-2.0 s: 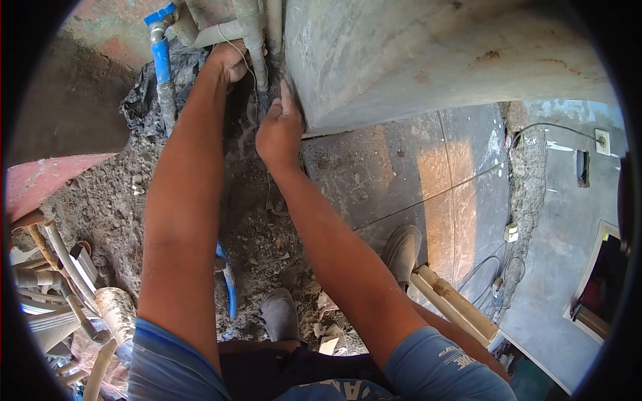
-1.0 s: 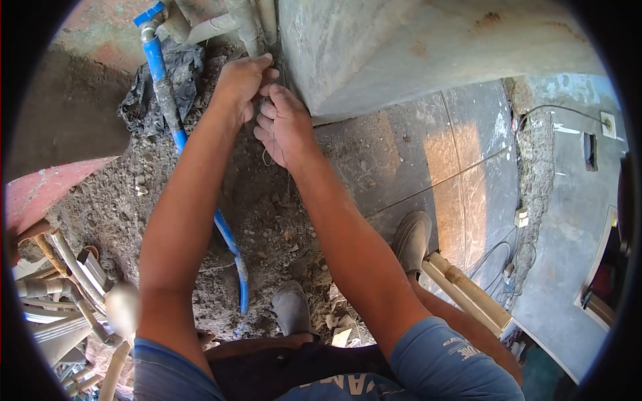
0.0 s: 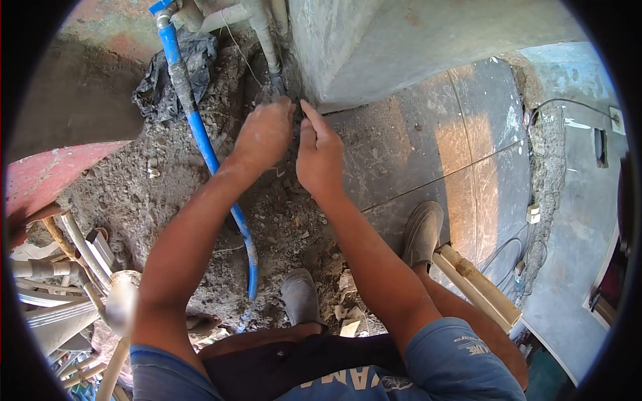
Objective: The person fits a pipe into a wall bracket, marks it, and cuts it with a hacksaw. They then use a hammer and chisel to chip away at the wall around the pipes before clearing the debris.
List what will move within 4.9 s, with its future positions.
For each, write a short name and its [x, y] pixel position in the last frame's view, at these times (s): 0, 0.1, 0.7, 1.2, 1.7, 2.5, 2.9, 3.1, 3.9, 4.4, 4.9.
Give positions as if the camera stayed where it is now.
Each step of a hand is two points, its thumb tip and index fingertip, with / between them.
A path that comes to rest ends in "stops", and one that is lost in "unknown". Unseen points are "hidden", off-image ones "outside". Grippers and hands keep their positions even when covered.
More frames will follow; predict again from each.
thin string: [286, 125] [292, 117] [294, 118] [279, 124] [301, 115] [245, 75] [273, 85] [280, 75] [245, 77] [281, 80] [283, 81]
left hand: [290, 110]/[283, 115] [292, 117]/[285, 124] [284, 121]/[277, 128] [275, 117]/[269, 125] [261, 111]/[264, 132] [222, 56]/[217, 90] [257, 49]/[246, 84] [273, 66]/[262, 101] [223, 92]/[222, 129] [254, 57]/[239, 82] [257, 69]/[255, 94]
right hand: [308, 123]/[304, 109] [305, 115]/[301, 100] [308, 123]/[304, 111] [295, 137]/[290, 127] [314, 141]/[307, 135] [262, 100]/[274, 103] [285, 102]/[299, 121] [276, 98]/[292, 108] [264, 85]/[272, 94] [283, 129]/[294, 131] [286, 119]/[291, 121]

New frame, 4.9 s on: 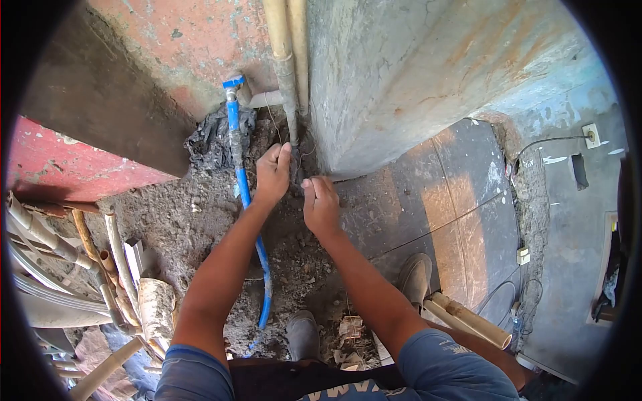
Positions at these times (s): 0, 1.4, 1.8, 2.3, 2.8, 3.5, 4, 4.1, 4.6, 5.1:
thin string: [306, 155] [310, 160] [301, 179] [304, 189] [302, 178] [304, 167] [309, 193] [292, 178] [225, 17] [548, 71]
left hand: [289, 144]/[285, 162] [288, 150]/[287, 173] [292, 161]/[289, 182] [290, 166]/[293, 187] [288, 151]/[291, 173] [294, 149]/[292, 170] [285, 128]/[291, 143] [275, 125]/[286, 138] [304, 140]/[284, 94] [378, 179]/[351, 129]
right hand: [306, 182]/[310, 184] [300, 132]/[298, 133] [305, 154]/[304, 152] [308, 151]/[306, 149] [304, 165]/[304, 162] [314, 176]/[311, 171] [326, 197]/[318, 195] [343, 174]/[330, 175] unknown

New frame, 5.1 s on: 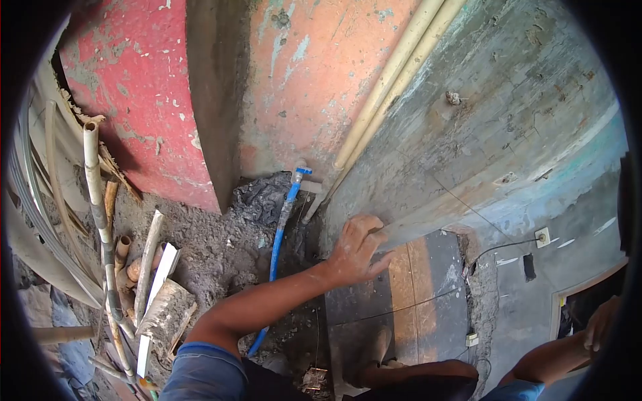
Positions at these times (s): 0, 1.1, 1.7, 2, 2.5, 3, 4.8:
thin string: [476, 213] [346, 296] [306, 306] [291, 316] hidden hidden hidden
left hand: [387, 254]/[387, 231] [173, 325]/[182, 328] [83, 340]/[85, 343] [88, 343]/[86, 347] [96, 399]/outside outside outside/[212, 397]

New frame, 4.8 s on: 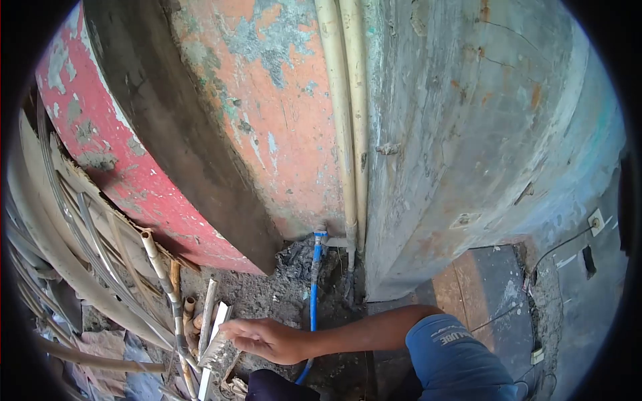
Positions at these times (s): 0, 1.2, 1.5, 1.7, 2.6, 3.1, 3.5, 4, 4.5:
orange hacksaw blade: hidden [347, 294] [351, 294] [353, 278] [362, 267] [357, 265] [352, 178] [349, 185] [359, 188]
long cream PVC pipe: [341, 120] [349, 199] [345, 192] [343, 171] [347, 176] [350, 147] [352, 58] [335, 19] outside
left hand: outside [362, 211]/[355, 203] [359, 211]/[356, 202] [357, 211]/[357, 204] [356, 209]/[357, 202] [356, 210]/[356, 204] [353, 206]/[354, 205] [357, 209]/[357, 206] [356, 197]/[351, 193]
right hand: [234, 343]/[219, 321] [358, 258]/[354, 259] [356, 265]/[357, 257] [352, 252]/[357, 239] [358, 231]/[368, 221] [354, 234]/[365, 221] [334, 182]/[339, 171] [343, 182]/[350, 168] [360, 194]/[353, 182]

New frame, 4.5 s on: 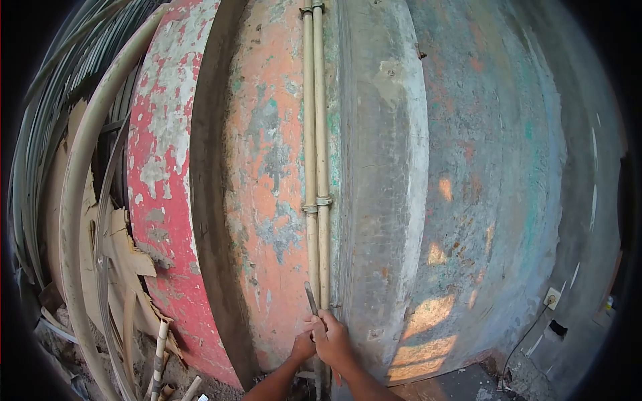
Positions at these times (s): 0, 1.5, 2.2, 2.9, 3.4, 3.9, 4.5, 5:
orange hacksaw blade: [321, 326] hidden hidden outside stops
long cream PVC pipe: [311, 190] [310, 93] stops
left hand: [322, 337]/[319, 335] outside unknown
right hand: [316, 319]/[314, 315] outside unknown

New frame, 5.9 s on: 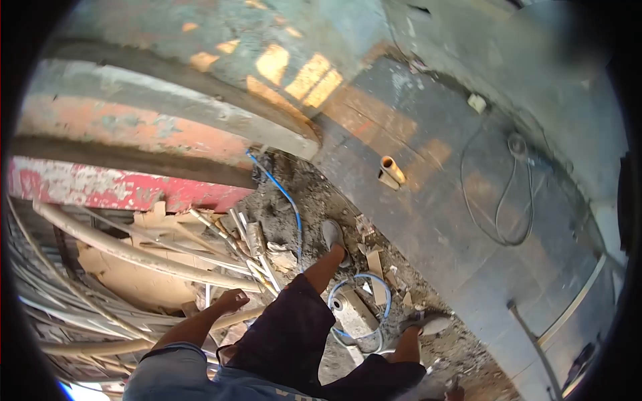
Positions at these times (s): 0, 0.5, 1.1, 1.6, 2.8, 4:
claw hammer with orange handle: [453, 389] [280, 273] [144, 142] [154, 128] [151, 127] [167, 122]
left hand: [249, 301]/[243, 299] [96, 181]/[87, 181] [85, 163]/[79, 159] [86, 162]/[81, 158] [87, 163]/[82, 159] [183, 158]/[183, 159]
right hand: [443, 389]/[454, 379] [233, 321]/[287, 290] [145, 151]/[151, 135] [158, 137]/[167, 120] [156, 134]/[163, 121] [153, 123]/[156, 131]

